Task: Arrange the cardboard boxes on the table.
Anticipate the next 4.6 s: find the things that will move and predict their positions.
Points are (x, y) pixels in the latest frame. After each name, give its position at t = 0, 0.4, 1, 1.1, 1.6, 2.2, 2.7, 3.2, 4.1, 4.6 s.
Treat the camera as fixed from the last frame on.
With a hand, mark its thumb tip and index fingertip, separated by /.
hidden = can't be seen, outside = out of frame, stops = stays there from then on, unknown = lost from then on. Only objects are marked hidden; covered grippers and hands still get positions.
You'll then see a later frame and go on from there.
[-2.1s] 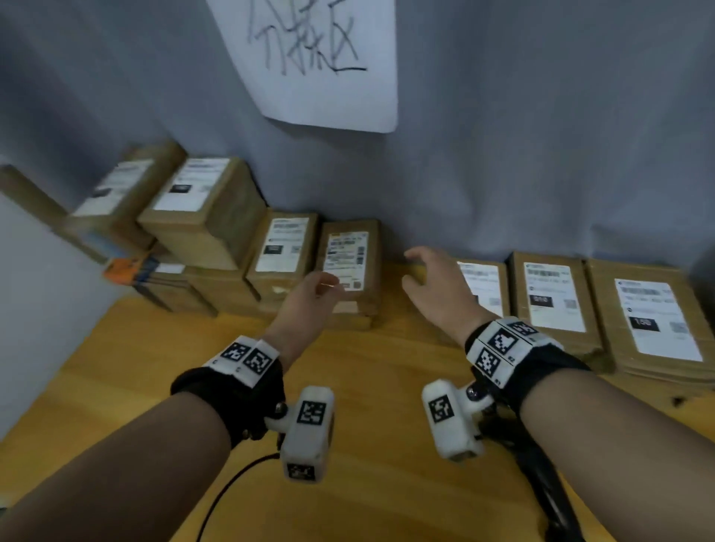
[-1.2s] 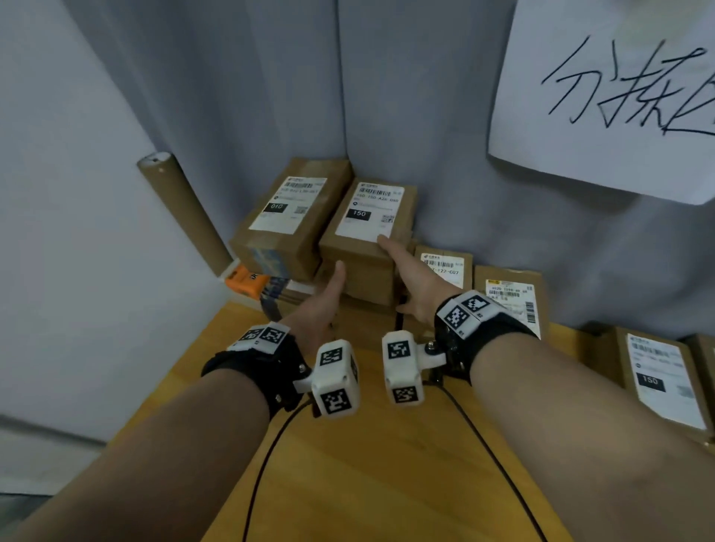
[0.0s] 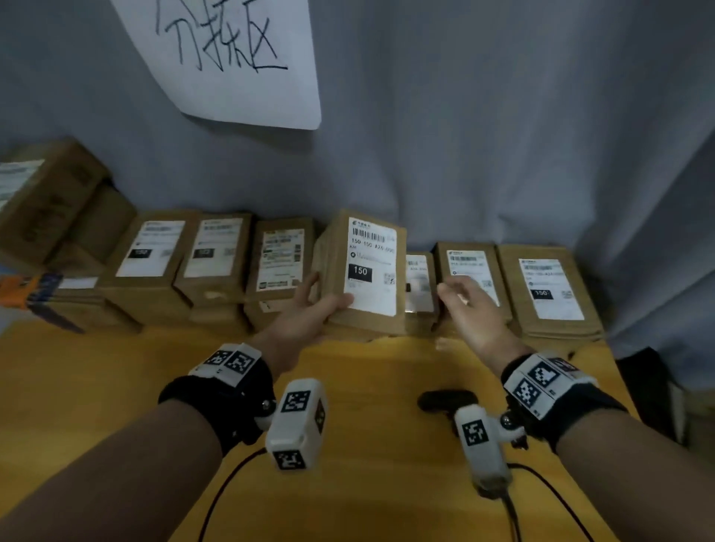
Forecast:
medium cardboard box labelled 150: (363, 274) (378, 276) (371, 276) (368, 277) stops
cardboard box labelled 122: (214, 257) (214, 257) (214, 257) (214, 257) (214, 257) (214, 257) (206, 255) (217, 253) (347, 252) (456, 275)
cardboard box with yellow-marked label: (279, 266) (279, 266) (279, 266) (279, 266) (279, 266) (274, 264) (275, 255) (270, 256) (439, 260) (608, 288)
left hand: (353, 295)/(322, 269) (377, 287)/(343, 276) (360, 278)/(341, 279) (357, 277)/(335, 287) (257, 300)/(257, 315) (226, 297)/(231, 313) (203, 275)/(192, 295) (191, 259)/(184, 262) (324, 256)/(318, 263) (449, 277)/(426, 281)
right hand: (441, 281)/(441, 277) (491, 297)/(513, 276) (505, 312)/(532, 287) (495, 309)/(519, 279) (302, 278)/(324, 271) (276, 282)/(300, 291) (272, 269)/(311, 280) (273, 278)/(298, 271) (461, 275)/(469, 273) (633, 297)/(636, 296)

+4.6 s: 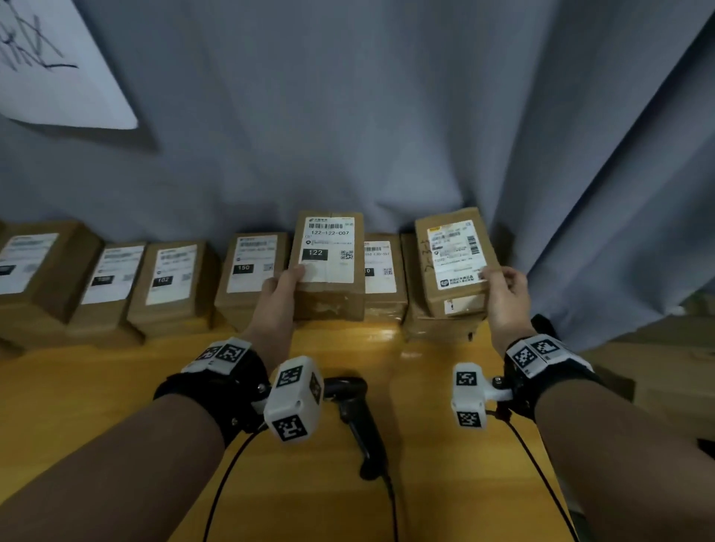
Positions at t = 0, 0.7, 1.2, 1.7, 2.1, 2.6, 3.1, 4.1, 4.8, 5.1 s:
cardboard box labelled 122: (328, 263) (385, 256) (390, 257) (382, 254) (378, 254) (387, 240) stops
cardboard box with yellow-marked label: (456, 262) (457, 258) (453, 259) (445, 255) stops
large cardboard box labelled 150: (39, 279) (39, 279) (39, 279) (39, 279) (39, 279) (39, 279) (39, 279) (61, 325) (197, 234) (298, 224)
left hand: (305, 264)/(300, 272) (364, 254)/(355, 263) (371, 267)/(361, 253) (364, 259)/(350, 265) (355, 250)/(344, 261) (175, 266)/(175, 263) outside outside outside/(46, 219) (204, 232)/(222, 220)
right hand: (483, 268)/(490, 268) (433, 273)/(487, 260) (453, 269)/(480, 255) (434, 267)/(464, 247) (441, 262)/(458, 244) (260, 256)/(258, 253) (47, 303)/(80, 288) outside/(39, 318) (140, 230)/(189, 239) (291, 235)/(290, 228)

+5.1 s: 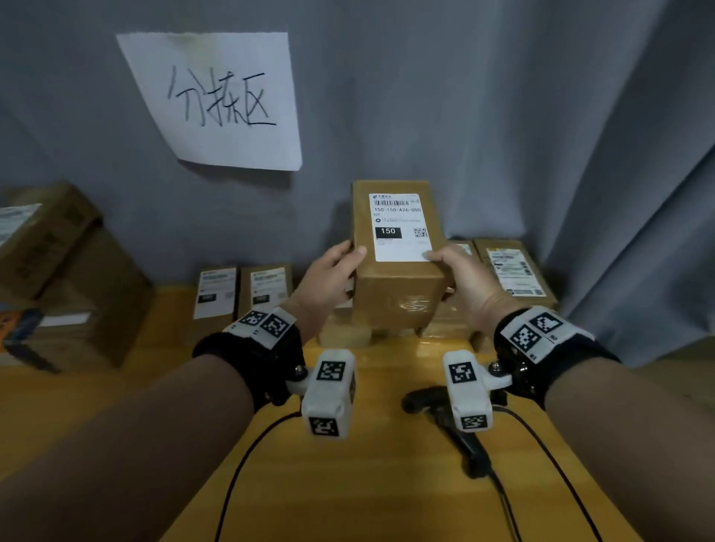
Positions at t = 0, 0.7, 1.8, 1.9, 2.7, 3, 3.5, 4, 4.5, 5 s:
large cardboard box labelled 150: (397, 248) (411, 257) stops
blue-taped cardboard box labelled 010: (34, 237) (34, 237) (34, 237) (34, 237) (34, 237) (14, 246) (34, 219) (270, 260) (330, 284) (343, 283)
left hand: (365, 249)/(367, 241) (390, 242)/(384, 242) (336, 240)/(337, 252) (304, 243)/(304, 253) outside outside outside (238, 271)/(251, 277) (309, 274)/(303, 284) (314, 279)/(310, 276)
right hand: (424, 254)/(420, 248) (440, 244)/(444, 240) (395, 239)/(397, 227) (359, 240)/(361, 228) outside/(61, 266) outside/(60, 263) (12, 232)/(64, 236) (285, 280)/(289, 275) (432, 266)/(423, 264) (433, 272)/(425, 262)

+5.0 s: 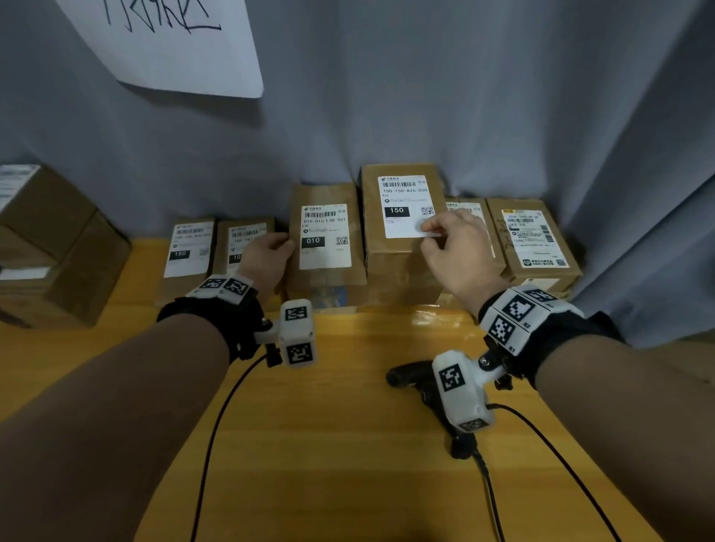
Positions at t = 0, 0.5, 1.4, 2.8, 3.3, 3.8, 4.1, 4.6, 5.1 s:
cardboard box labelled 102: (242, 246) (242, 246) (242, 246) (225, 281) (180, 256) (285, 159) (499, 154) (514, 207) (477, 221)
narrow cardboard box labelled 150: (188, 257) (188, 257) (188, 257) (165, 279) (133, 288) (145, 286) stops
left hand: (290, 239)/(289, 235) (259, 255)/(254, 255) (32, 295)/(24, 280) (164, 321)/(126, 284) (115, 258)/(121, 267) (198, 202)/(221, 226) (366, 230)/(355, 227) (403, 232)/(379, 219) (395, 227)/(326, 227)
right hand: (429, 236)/(421, 224) (370, 221)/(362, 214) (138, 288)/(168, 268) (210, 301)/(262, 297) (139, 279)/(221, 250) (286, 203)/(338, 177) (542, 185)/(561, 174) (555, 202)/(551, 209) (520, 220)/(524, 210)

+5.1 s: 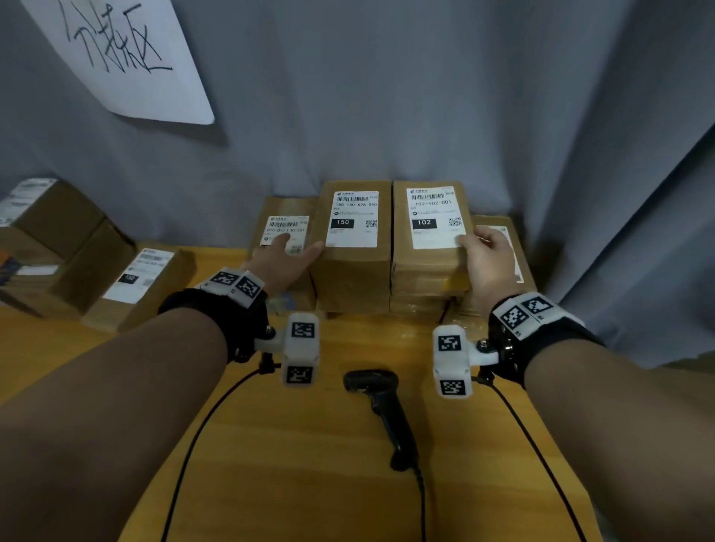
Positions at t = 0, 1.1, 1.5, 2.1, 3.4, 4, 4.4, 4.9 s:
narrow cardboard box labelled 150: (136, 287) (136, 287) (136, 287) (115, 291) (99, 244) (314, 204) (464, 187) (515, 235)
left hand: (332, 237)/(287, 237) (279, 262)/(267, 249) (161, 289)/(157, 277) (33, 324)/(42, 318) (86, 261)/(112, 271) (273, 223)/(286, 210) (333, 236)/(338, 220) (402, 256)/(390, 227)
right hand: (459, 234)/(469, 224) (398, 234)/(409, 208) (228, 259)/(225, 242) (74, 326)/(139, 301) (103, 311)/(166, 254) (304, 243)/(356, 218) (458, 225)/(522, 201) (535, 231)/(543, 232)

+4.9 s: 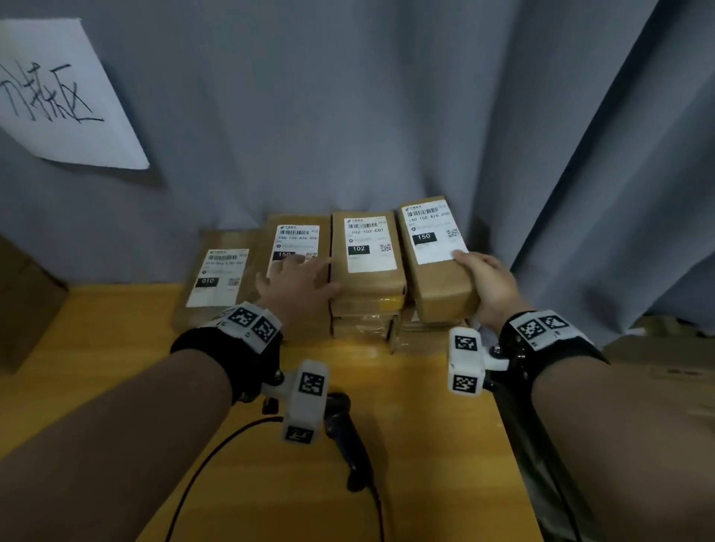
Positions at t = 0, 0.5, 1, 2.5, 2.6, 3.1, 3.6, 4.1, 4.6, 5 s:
small cardboard box with densely printed label: outside outside outside outside outside outside (120, 253) (205, 238) (200, 234) (176, 228)
left hand: (340, 282)/(329, 255) (334, 278)/(326, 256) (327, 264)/(322, 254) outside outside outside (100, 256)/(83, 215) (220, 252)/(195, 216) (195, 256)/(185, 213) (86, 278)/(75, 248)
right hand: (453, 252)/(460, 253) (439, 260)/(446, 234) (417, 260)/(421, 233) outside outside (43, 266)/(44, 258) (203, 252)/(198, 241) (298, 249)/(296, 238) (276, 251)/(271, 245) (150, 258)/(145, 254)

